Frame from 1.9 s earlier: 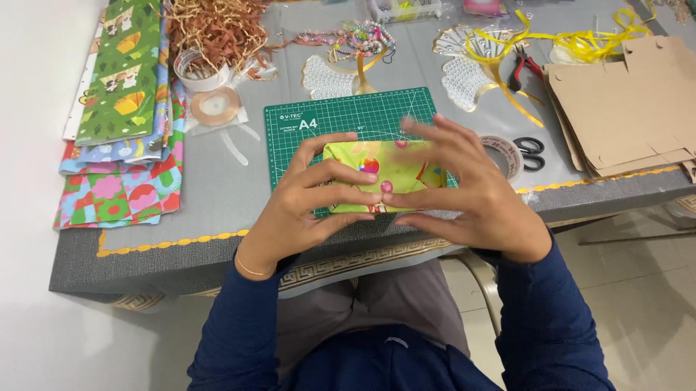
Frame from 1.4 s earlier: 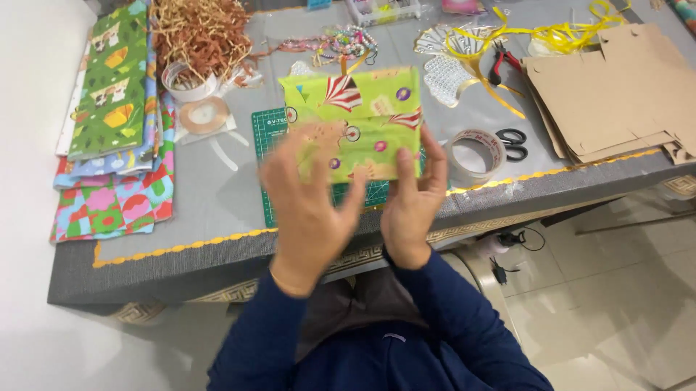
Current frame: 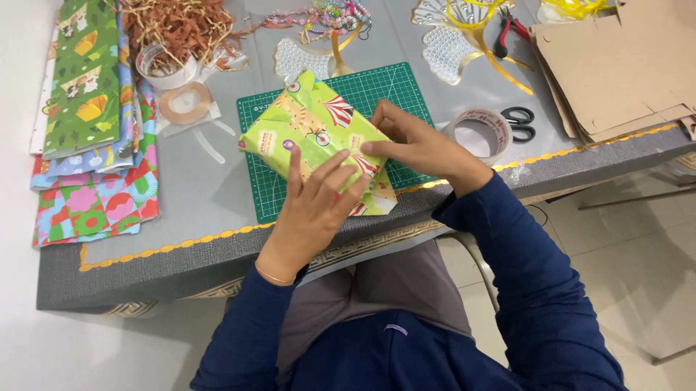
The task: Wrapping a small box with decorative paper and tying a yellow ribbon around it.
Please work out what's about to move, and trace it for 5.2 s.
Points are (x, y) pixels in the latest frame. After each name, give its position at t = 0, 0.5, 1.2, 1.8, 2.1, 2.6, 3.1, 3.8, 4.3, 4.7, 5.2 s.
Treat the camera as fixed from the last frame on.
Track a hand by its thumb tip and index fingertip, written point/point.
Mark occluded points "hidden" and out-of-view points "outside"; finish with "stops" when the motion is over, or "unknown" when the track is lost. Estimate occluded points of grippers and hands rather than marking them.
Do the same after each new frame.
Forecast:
box wrapped in green patterned paper: (318, 141) (343, 116) (325, 112) stops
clear tape roll: (478, 136) (478, 136) (478, 136) (478, 136) (478, 136) (474, 171) (430, 238) (387, 249) (382, 251) (402, 237) (461, 208)
left hand: (357, 193)/(366, 178) (353, 206)/(365, 191) (285, 182)/(276, 164) (301, 189)/(280, 163) (298, 197)/(273, 169) (380, 233)/(381, 215) (404, 270)/(405, 233) (411, 288)/(398, 254) (408, 289)/(397, 257) (421, 275)/(413, 245) (478, 186)/(475, 170)
right hand: (360, 148)/(369, 138) (378, 170)/(373, 92) (360, 160)/(365, 96) (356, 177)/(383, 87) (400, 172)/(431, 95) (487, 200)/(485, 196) (461, 245)/(435, 220) (407, 271)/(420, 251) (417, 256)/(415, 255) (461, 221)/(454, 228) (484, 182)/(480, 187)

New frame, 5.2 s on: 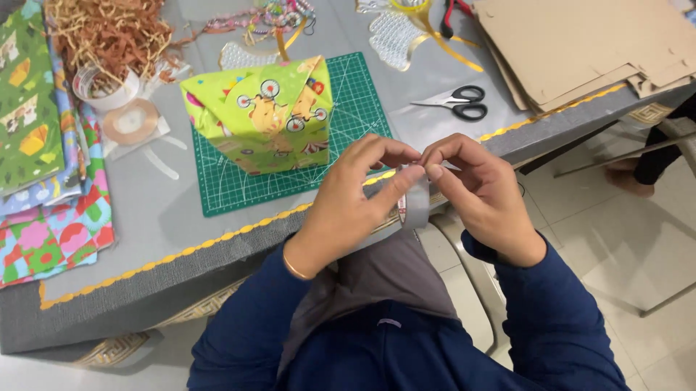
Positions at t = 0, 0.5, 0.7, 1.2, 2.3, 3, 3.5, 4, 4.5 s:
box wrapped in green patterned paper: (261, 115) (261, 115) (261, 115) (261, 115) (261, 115) (261, 115) (261, 115) (269, 127) (278, 117)
clear tape roll: (413, 197) (428, 170) (423, 159) (410, 134) (408, 138) (413, 133) (438, 127) (441, 106) (441, 106)
black-handled scissors: (457, 103) (457, 103) (457, 103) (481, 99) (471, 112) (485, 105) (472, 106) stops
left hand: (421, 174)/(419, 157) (429, 135)/(430, 139) (423, 109)/(417, 116) (414, 99)/(405, 104) (413, 99)/(407, 104) (410, 89)/(405, 92) (413, 133)/(411, 128) (251, 138)/(255, 144) (161, 172)/(178, 173)
right hand: (433, 167)/(431, 173) (451, 142)/(442, 140) (490, 91)/(485, 77) (483, 104)/(480, 91) (476, 126)/(467, 101) (486, 113)/(492, 100) (431, 133)/(425, 115) (331, 175)/(336, 88) (301, 148)/(286, 75)

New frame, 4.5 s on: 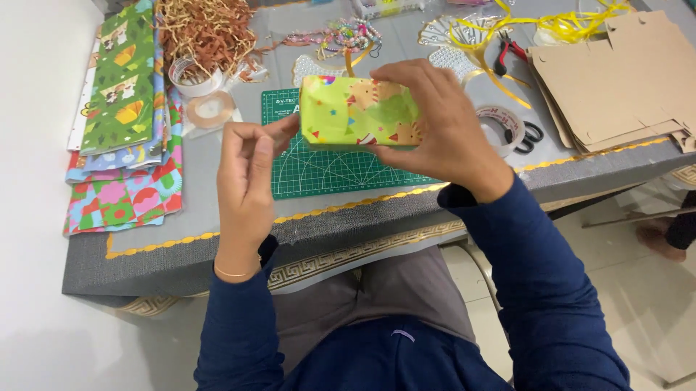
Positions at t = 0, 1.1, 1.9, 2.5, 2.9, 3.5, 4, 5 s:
box wrapped in green patterned paper: (361, 112) (343, 121) (353, 109) (355, 114) (342, 108) (347, 97) (353, 97) (362, 92)
left hand: (265, 140)/(273, 145) (280, 88)/(291, 97) (312, 82)/(317, 90) (326, 89)/(324, 99) (343, 108)/(346, 71) (372, 132)/(361, 119) (372, 129)/(363, 116) (373, 120)/(376, 98)
right hand: (370, 143)/(376, 78) (366, 159)/(365, 153) (366, 112)/(368, 110) (353, 86)/(345, 76) (367, 73)/(370, 79) (379, 90)/(368, 98) (383, 98)/(372, 102) (382, 112)/(377, 107)

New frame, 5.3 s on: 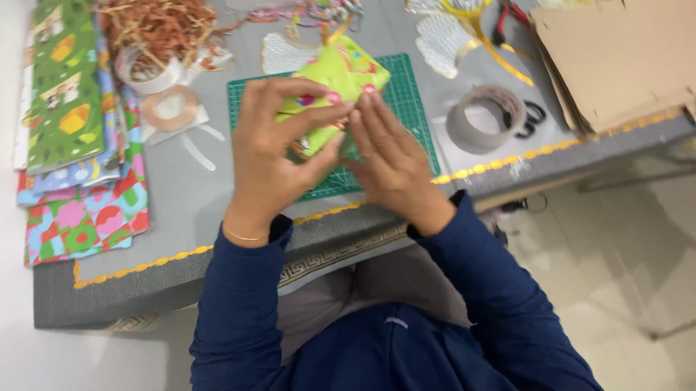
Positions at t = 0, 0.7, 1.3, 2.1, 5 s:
box wrapped in green patterned paper: (332, 96) (308, 107) (325, 102) stops
left hand: (339, 126)/(346, 110) (337, 164)/(263, 112) (375, 230)/(354, 188) (312, 162)/(255, 101) (263, 144)/(248, 117)
right hand: (339, 152)/(352, 117) (334, 216)/(336, 180) (449, 149)/(442, 115) (379, 124)/(399, 65) outside

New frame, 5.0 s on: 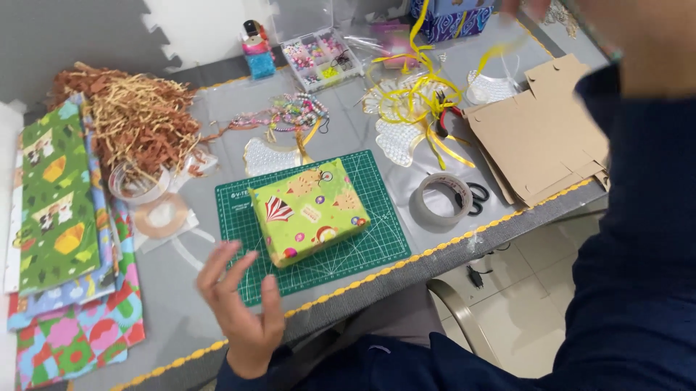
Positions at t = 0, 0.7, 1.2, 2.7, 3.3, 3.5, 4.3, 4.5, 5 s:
yellow ribbon: (492, 54) outside (335, 336) (256, 242) (278, 211) (281, 189) (270, 164) (274, 166) (283, 171)
left hand: (266, 277)/(251, 256) outside (215, 353)/(219, 367) (221, 262)/(228, 268) (311, 229)/(318, 230) (301, 212)/(310, 213) (281, 209)/(277, 198) (264, 211)/(265, 217) (262, 220)/(260, 230)
right hand: (518, 75)/(424, 70) (503, 366)/(490, 378) (488, 269)/(479, 262) (337, 228)/(346, 249) (320, 220)/(320, 228) (329, 208)/(323, 213) (344, 187)/(335, 188) (348, 181)/(343, 184) (355, 182)/(359, 179)

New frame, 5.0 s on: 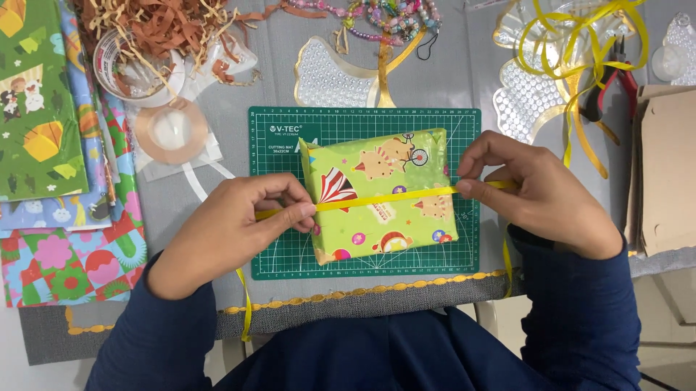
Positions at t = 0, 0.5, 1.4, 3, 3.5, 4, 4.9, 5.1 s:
box wrapped in green patterned paper: (380, 195) (380, 195) (395, 151) hidden outside (426, 4) (422, 20) (421, 27)
yellow ribbon: (385, 199) (379, 197) (392, 143) (414, 139) (389, 73) (387, 74) (387, 88) (380, 80)
left hand: (314, 211)/(308, 220) (309, 206)/(308, 215) (311, 173)/(315, 179) (385, 52)/(387, 39) (373, 64)/(377, 62) (377, 64)/(375, 66) (378, 90)/(377, 89) (378, 87)/(379, 89)
right hand: (457, 186)/(465, 183) (454, 183)/(451, 183) (461, 146)/(445, 145) unknown

